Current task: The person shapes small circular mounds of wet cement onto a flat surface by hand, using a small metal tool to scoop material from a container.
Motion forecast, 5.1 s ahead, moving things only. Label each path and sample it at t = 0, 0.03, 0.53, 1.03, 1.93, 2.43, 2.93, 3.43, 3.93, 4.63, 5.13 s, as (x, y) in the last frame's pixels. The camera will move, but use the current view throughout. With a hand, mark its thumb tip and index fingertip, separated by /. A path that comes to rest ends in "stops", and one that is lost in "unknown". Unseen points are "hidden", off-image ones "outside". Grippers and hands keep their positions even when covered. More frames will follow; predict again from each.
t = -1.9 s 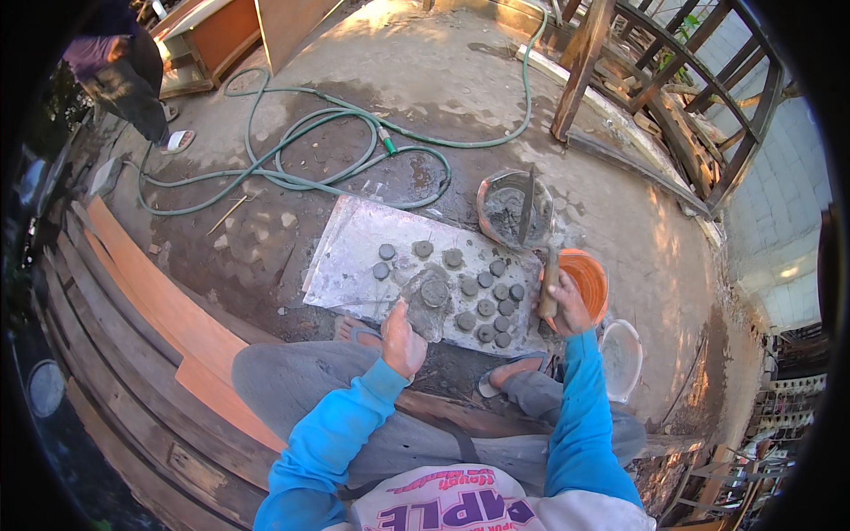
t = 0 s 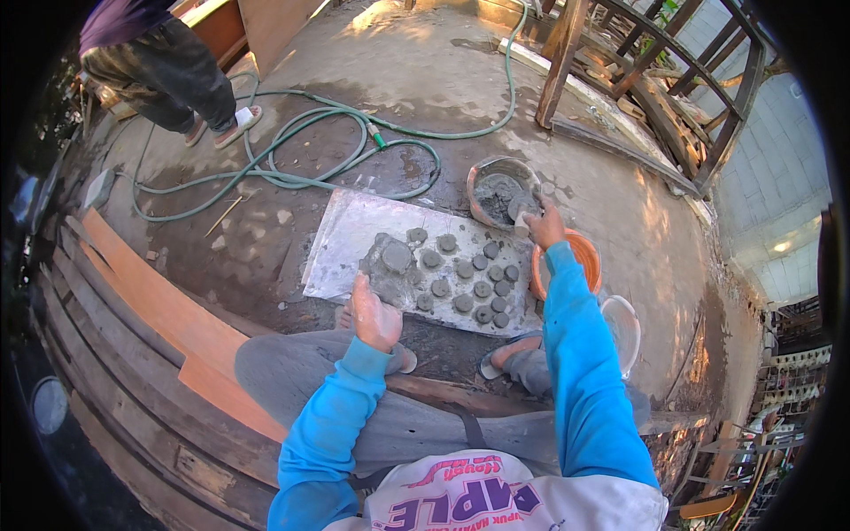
cement-smeared plastic scrap: (388, 275) (383, 279) (442, 310) (346, 263) (304, 257) (258, 243) (273, 289) stops
small round cement mold: (396, 256) (391, 261) (457, 294) (419, 231) (438, 229) (479, 302) (497, 306) (508, 309) (519, 308) (498, 309) (491, 317)
left hand: (364, 270)/(380, 253) (367, 274)/(382, 258) (425, 298)/(441, 286) (322, 268)/(332, 247) (275, 265)/(284, 239) (225, 253)/(241, 224) (236, 319)/(241, 321) (198, 366)/(174, 357) (233, 401)/(211, 414) (284, 447)/(237, 412) (269, 412)/(246, 389)
right hand: (522, 219)/(531, 194) (510, 227)/(517, 201) (449, 309)/(450, 283) (408, 244)/(414, 228) (431, 227)/(431, 213) (471, 307)/(471, 297) (494, 307)/(496, 295) (504, 310)/(507, 298) (508, 309)/(512, 296) (490, 318)/(495, 306) (488, 322)/(491, 310)

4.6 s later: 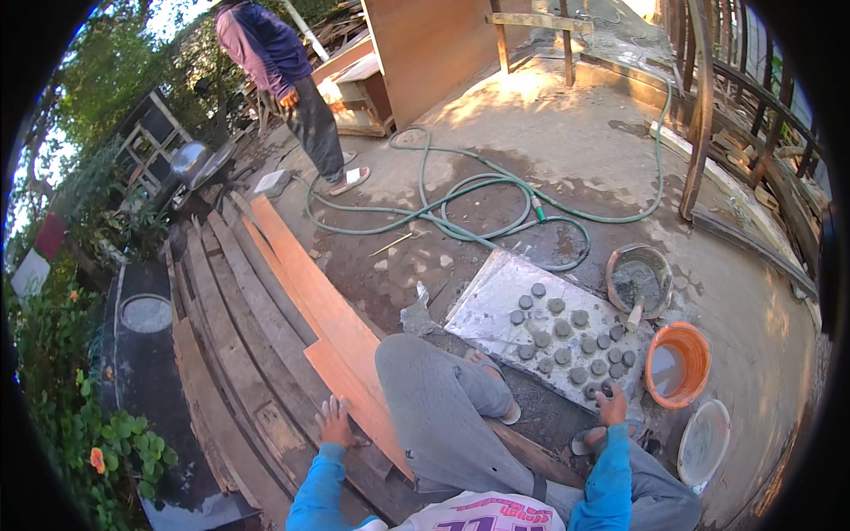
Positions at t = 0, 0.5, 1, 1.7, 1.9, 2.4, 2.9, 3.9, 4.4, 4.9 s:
small round cement mold: (607, 389) (599, 395) (588, 421) hidden hidden hidden hidden hidden hidden hidden
left hand: (367, 444)/(342, 399) (370, 413)/(360, 387) (347, 403)/(332, 393) (330, 329)/(310, 312) (373, 271)/(354, 245) (500, 301)/(501, 281) (509, 327)/(513, 306) (509, 340)/(513, 317) (514, 346)/(518, 322) (531, 385)/(539, 374)
right hand: (598, 396)/(605, 386) (595, 399)/(601, 389) (577, 425)/(588, 416) (553, 445)/(560, 437) (557, 447)/(564, 440) (549, 447)/(551, 442) (548, 442)/(549, 439) (547, 432)/(549, 430) (540, 432)/(544, 427) (550, 390)/(548, 388)

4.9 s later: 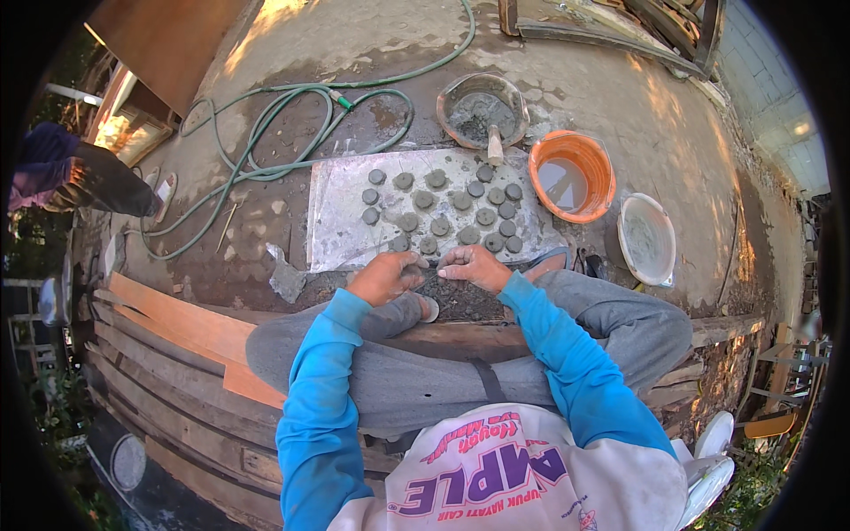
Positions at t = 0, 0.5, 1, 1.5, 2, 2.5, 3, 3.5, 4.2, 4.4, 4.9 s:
left hand: (419, 281)/(420, 265) (412, 289)/(419, 266) (406, 282)/(407, 252) (408, 276)/(407, 246) (405, 276)/(403, 245) (398, 275)/(395, 247) (401, 275)/(399, 244) (407, 278)/(404, 248) (457, 277)/(459, 277) (455, 281)/(460, 285) (453, 286)/(463, 286)
right hand: (443, 273)/(441, 271) (492, 301)/(497, 295) (489, 313)/(490, 308) (472, 297)/(469, 284) (462, 308)/(460, 305) (480, 284)/(474, 267) (475, 299)/(479, 290) (490, 290)/(495, 283) (478, 271)/(472, 260) (476, 277)/(468, 266) (474, 280)/(466, 270)

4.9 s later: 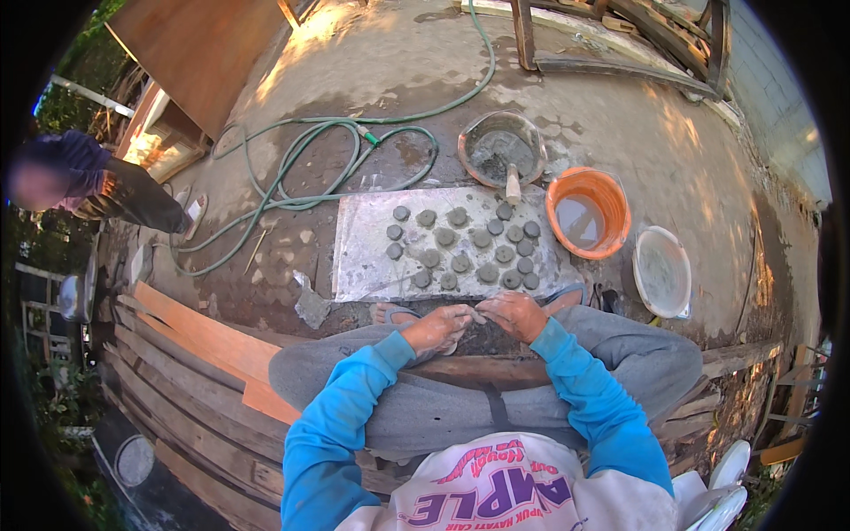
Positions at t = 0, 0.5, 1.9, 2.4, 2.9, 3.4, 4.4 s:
left hand: (468, 320)/(478, 321) (468, 313)/(470, 307) (501, 292)/(505, 290) (503, 292)/(502, 293) (511, 296)/(506, 285) (524, 318)/(526, 293) (524, 313)/(533, 285)
right hand: (488, 315)/(481, 306) (485, 307)/(485, 300) (511, 317)/(506, 315) (505, 320)/(508, 312) (524, 305)/(523, 300) (539, 302)/(540, 299) (537, 304)/(538, 300)

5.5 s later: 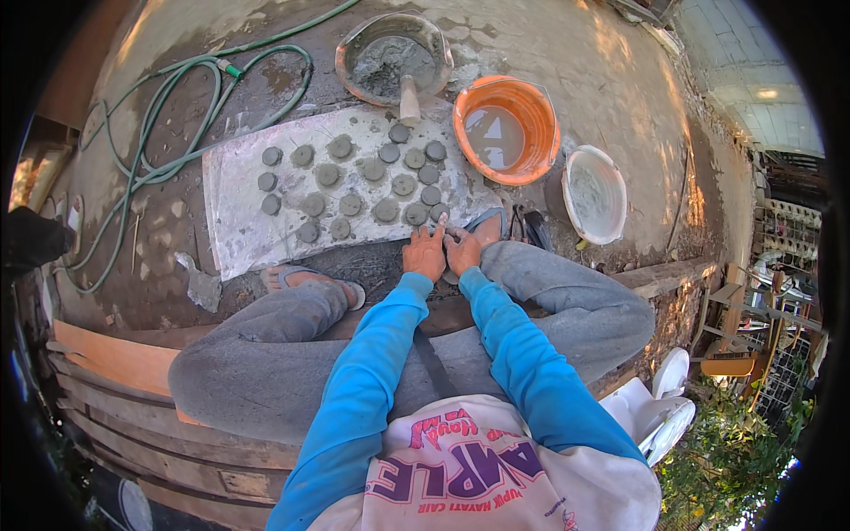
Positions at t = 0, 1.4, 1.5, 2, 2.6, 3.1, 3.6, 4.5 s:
right hand: (447, 236)/(448, 231) (446, 233)/(448, 224) (447, 232)/(451, 226) (450, 225)/(456, 221) (447, 222)/(453, 219) (450, 213)/(452, 212) stops

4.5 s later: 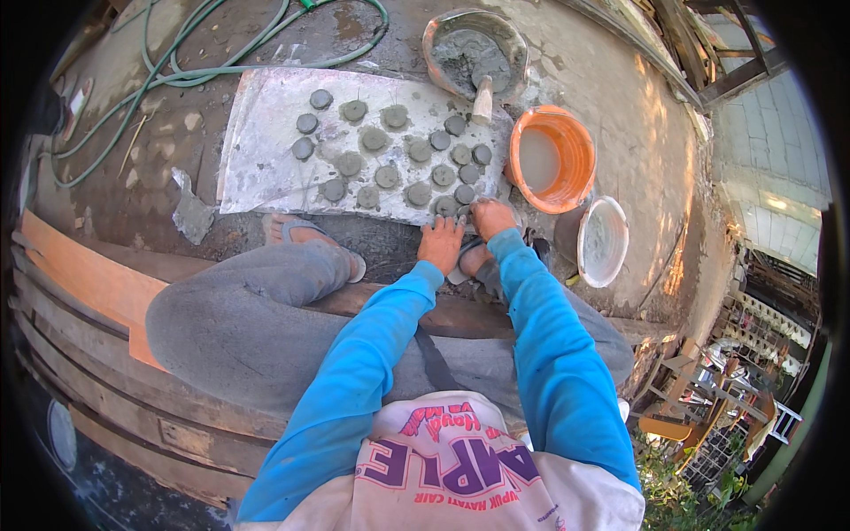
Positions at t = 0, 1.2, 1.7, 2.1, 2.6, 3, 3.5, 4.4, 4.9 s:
left hand: (451, 241)/(460, 219) (451, 240)/(462, 217) (450, 239)/(461, 214) (448, 240)/(460, 214) (449, 237)/(460, 213) (447, 240)/(458, 216) (447, 240)/(459, 217) (447, 238)/(458, 214) (394, 207)/(387, 203)
right hand: (475, 213)/(476, 212) (483, 211)/(485, 211) (498, 205)/(494, 198) (481, 239)/(477, 216) (477, 238)/(469, 214) (475, 233)/(472, 210) (475, 228)/(467, 213) (474, 238)/(468, 218) (449, 252)/(450, 239)

